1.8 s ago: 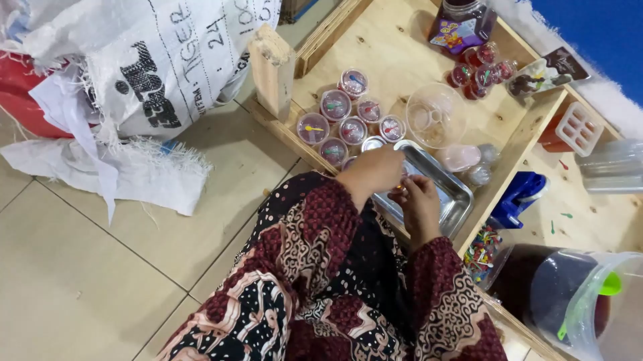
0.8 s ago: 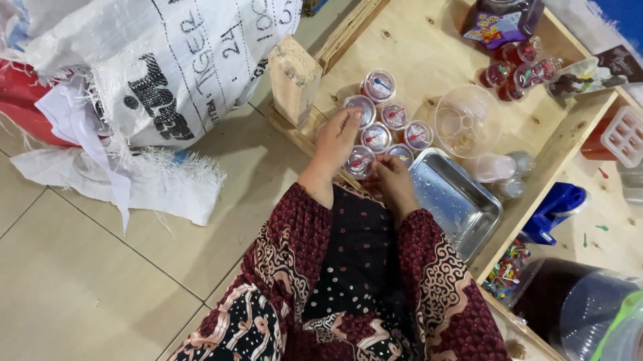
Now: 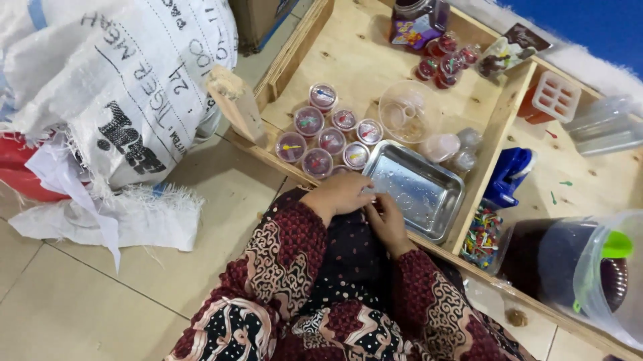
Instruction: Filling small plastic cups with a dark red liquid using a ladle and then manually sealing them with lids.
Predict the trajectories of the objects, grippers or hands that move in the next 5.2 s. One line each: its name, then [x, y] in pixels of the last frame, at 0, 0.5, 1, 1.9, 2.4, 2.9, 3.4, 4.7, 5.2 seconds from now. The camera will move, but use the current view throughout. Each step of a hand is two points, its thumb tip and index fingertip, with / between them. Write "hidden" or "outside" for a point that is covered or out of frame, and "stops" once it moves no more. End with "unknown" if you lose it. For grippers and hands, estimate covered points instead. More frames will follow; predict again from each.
small clear plastic cup without a lid: [464, 160] [464, 160] [464, 160] hidden hidden [447, 176] [440, 228] [429, 208] [506, 249]
left hand: [372, 195]/[370, 187] [445, 253]/[447, 233] [434, 239]/[442, 221] [436, 182]/[436, 163] [430, 186]/[431, 164] [431, 181]/[428, 155] [444, 246]/[447, 216] [461, 238]/[457, 197] [554, 297]/[563, 246]
right hand: [365, 203]/[369, 197] [433, 245]/[443, 230] [420, 241]/[431, 223] [442, 160]/[454, 146] [439, 148]/[451, 136] [447, 182]/[465, 172] [452, 244]/[467, 227] [585, 261]/[592, 254] [587, 273]/[588, 290]

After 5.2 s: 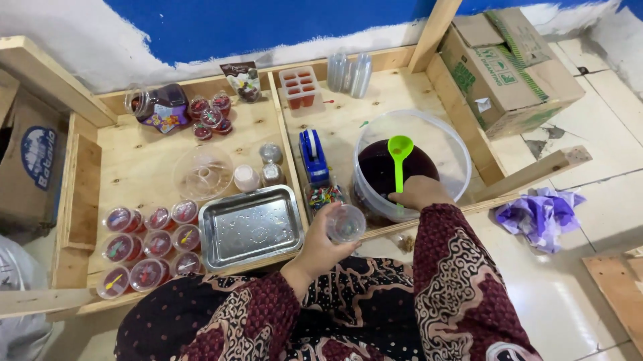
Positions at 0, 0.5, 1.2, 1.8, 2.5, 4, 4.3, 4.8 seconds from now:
small clear plastic cup without a lid: [345, 224] [333, 240] [335, 242] [336, 243] [337, 245] [350, 235] [362, 210] [403, 167]
green plastic ladle: [399, 161] [402, 159] [418, 163] [388, 180] [400, 193] [428, 174] [434, 176] [428, 184]
left hand: [362, 243]/[340, 202] [351, 259]/[328, 219] [350, 262]/[328, 221] [350, 263]/[330, 221] [352, 265]/[332, 222] [368, 256]/[346, 211] [380, 232]/[359, 187] [414, 183]/[396, 146]
right hand: [394, 194]/[412, 201] [400, 200]/[414, 202] [437, 171]/[436, 174] [405, 183]/[401, 178] [413, 191]/[413, 190] [437, 176]/[437, 170] [473, 172]/[470, 167] [447, 175]/[449, 168]

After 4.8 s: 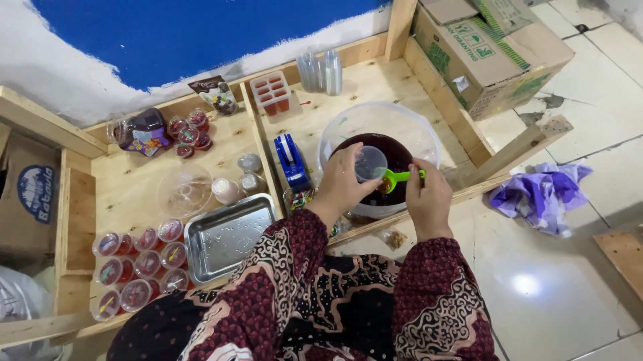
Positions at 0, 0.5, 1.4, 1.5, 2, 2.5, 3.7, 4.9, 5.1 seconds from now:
green plastic ladle: [399, 178] [407, 166] [414, 155] [413, 155] [409, 157] [400, 158] stops
right hand: [413, 167]/[414, 160] [434, 162]/[433, 163] [466, 200]/[468, 195] [463, 202]/[467, 196] [449, 211]/[457, 205] [431, 215]/[439, 207] [407, 168]/[415, 163] [430, 197]/[449, 201] [427, 204]/[446, 206]

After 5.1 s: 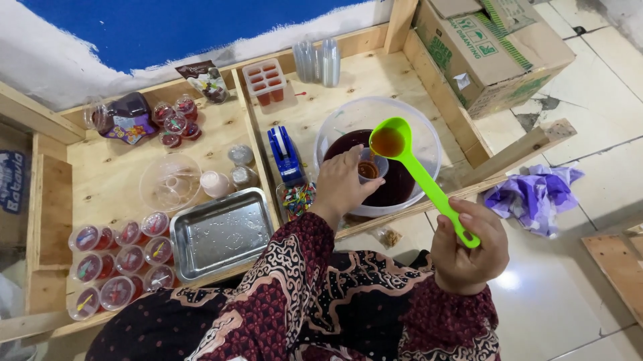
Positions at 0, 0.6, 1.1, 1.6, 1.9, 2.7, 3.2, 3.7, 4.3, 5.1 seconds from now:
green plastic ladle: [414, 168] [413, 170] [411, 171] [409, 169] [417, 155] [408, 169] [423, 158] [416, 168] [413, 171] [408, 168]
right hand: [438, 216]/[458, 219] [440, 224]/[463, 230] [437, 231]/[460, 239] [429, 217]/[443, 221] [432, 184]/[441, 183] [421, 172]/[431, 168] [451, 183]/[466, 184] [446, 215]/[466, 217] [439, 232]/[459, 232] [435, 219]/[450, 220]

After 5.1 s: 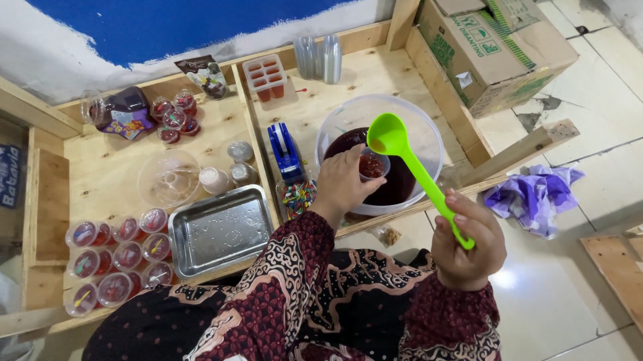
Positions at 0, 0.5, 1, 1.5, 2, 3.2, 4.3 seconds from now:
small clear plastic cup without a lid: [373, 164] [373, 165] [372, 165] [372, 165] [372, 165] [374, 165] [346, 176]
green plastic ladle: [411, 165] [413, 163] [407, 167] [423, 156] [420, 164] [419, 170] [399, 174]
left hand: [385, 179]/[362, 145] [387, 180]/[362, 145] [383, 180]/[361, 146] [386, 182]/[360, 147] [384, 180]/[361, 147] [386, 182]/[365, 147] [363, 196]/[339, 155]
right hand: [438, 217]/[453, 218] [421, 173]/[426, 168] [418, 172]/[424, 168] [448, 177]/[462, 179] [449, 213]/[469, 213] [438, 226]/[455, 230] [400, 177]/[404, 170]

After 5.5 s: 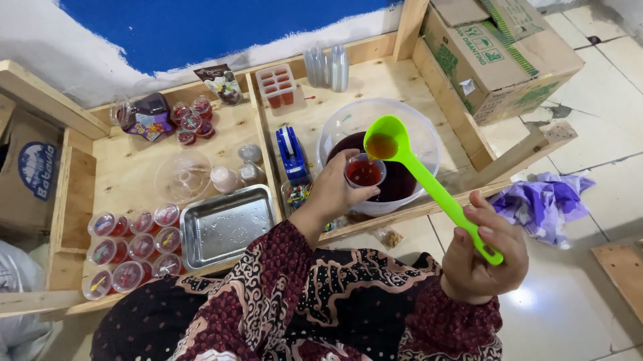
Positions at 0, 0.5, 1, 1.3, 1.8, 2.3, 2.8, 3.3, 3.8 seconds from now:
small clear plastic cup without a lid: [365, 172] [365, 174] [356, 175] [345, 182] [313, 220] [262, 264] [242, 263] [237, 229] [242, 227]
green plastic ladle: [418, 173] [411, 179] [419, 160] [401, 164] [399, 188] [392, 163] stops
left hand: [374, 192]/[357, 153] [376, 192]/[359, 154] [373, 193]/[348, 155] [361, 201]/[338, 161] [326, 243]/[307, 198] [274, 285]/[256, 240] [248, 281]/[234, 242] [242, 240]/[229, 211] [245, 240]/[235, 212]
right hand: [465, 226]/[487, 232] [448, 245]/[476, 252] [452, 194]/[467, 200] [408, 176]/[420, 174] [383, 202]/[393, 200] [326, 247]/[325, 244] [270, 255]/[268, 249] [258, 226]/[255, 220] [261, 224]/[259, 220]

